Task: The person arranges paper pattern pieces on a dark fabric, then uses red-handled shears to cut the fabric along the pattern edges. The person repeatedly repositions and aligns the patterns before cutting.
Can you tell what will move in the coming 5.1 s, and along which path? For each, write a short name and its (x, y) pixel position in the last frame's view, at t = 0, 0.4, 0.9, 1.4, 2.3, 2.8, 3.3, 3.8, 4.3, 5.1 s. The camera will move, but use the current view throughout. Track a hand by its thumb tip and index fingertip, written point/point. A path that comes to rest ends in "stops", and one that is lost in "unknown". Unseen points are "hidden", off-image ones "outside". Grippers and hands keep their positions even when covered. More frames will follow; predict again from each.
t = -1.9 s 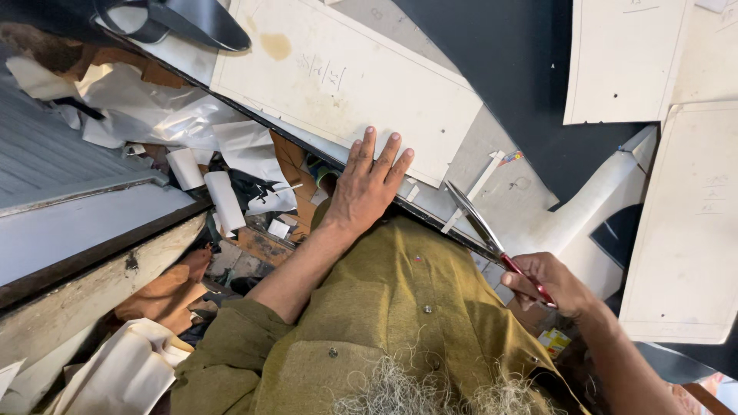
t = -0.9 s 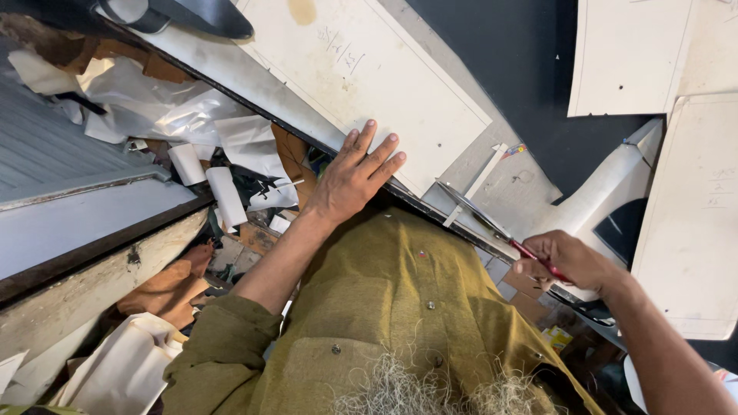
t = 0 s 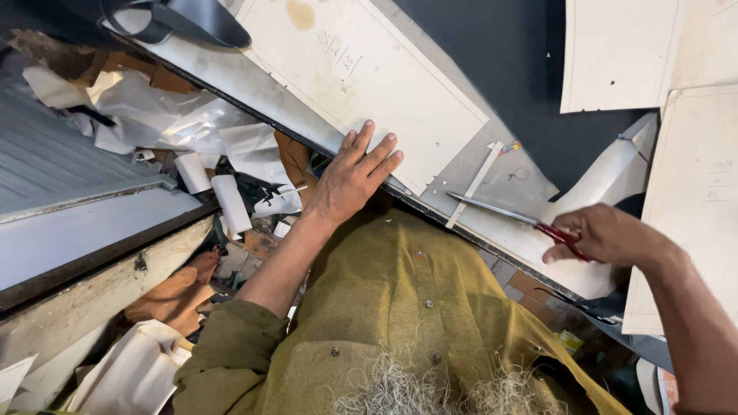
red-handled shears: (535, 224) (595, 224) (611, 280) stops
wide tapered cream paper pattern: hidden outside outside outside outside outside (504, 23) (547, 79) (555, 89) (577, 90)
cream paper pattern with curved cutout: (619, 53) (619, 53) (619, 53) outside outside outside outside outside outside hidden
large rectangular beige paper pattern: (692, 207) (692, 207) (692, 207) (692, 207) (692, 207) (692, 207) (692, 207) outside outside outside
left hand: (381, 168)/(400, 154) (408, 200)/(410, 171) (318, 74)/(313, 50) outside outside outside outside (602, 15)/(610, 19) (611, 12)/(626, 26) (596, 43)/(626, 41)
right hand: (545, 254)/(566, 253) (560, 251)/(564, 248) (525, 239)/(536, 229) (547, 82)/(654, 11) outside (696, 113)/(729, 89) (576, 204)/(621, 199) (653, 208)/(678, 193) (658, 172)/(676, 154) (569, 157)/(626, 148)

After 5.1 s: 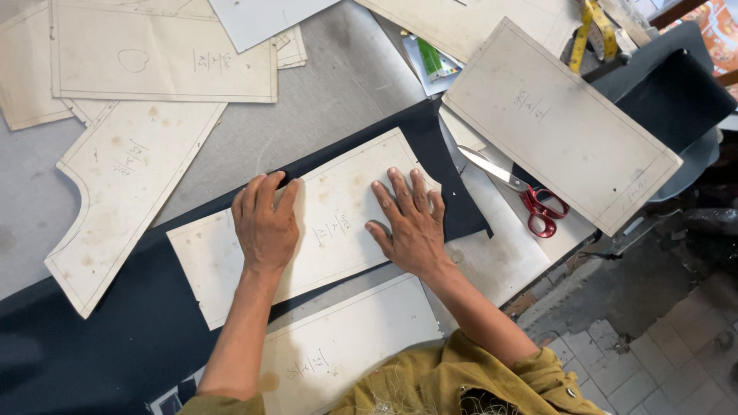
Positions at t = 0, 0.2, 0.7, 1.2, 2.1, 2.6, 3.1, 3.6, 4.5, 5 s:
wide tapered cream paper pattern: (314, 227) (318, 215) (317, 214) (314, 212) (419, 132) (484, 83) stops
stained cream paper pattern with curved cutout: (129, 184) (129, 184) (129, 184) (129, 184) (138, 149) (206, 191) (333, 214) (338, 212) (326, 206) (324, 203)
left hand: (292, 199)/(297, 183) (326, 218)/(309, 180) (332, 223)/(320, 189) (348, 270)/(345, 237) (104, 248)/(16, 259) (208, 297)/(206, 271) (224, 286)/(212, 267) (252, 298)/(224, 278) (283, 270)/(269, 251) (281, 269)/(266, 249)

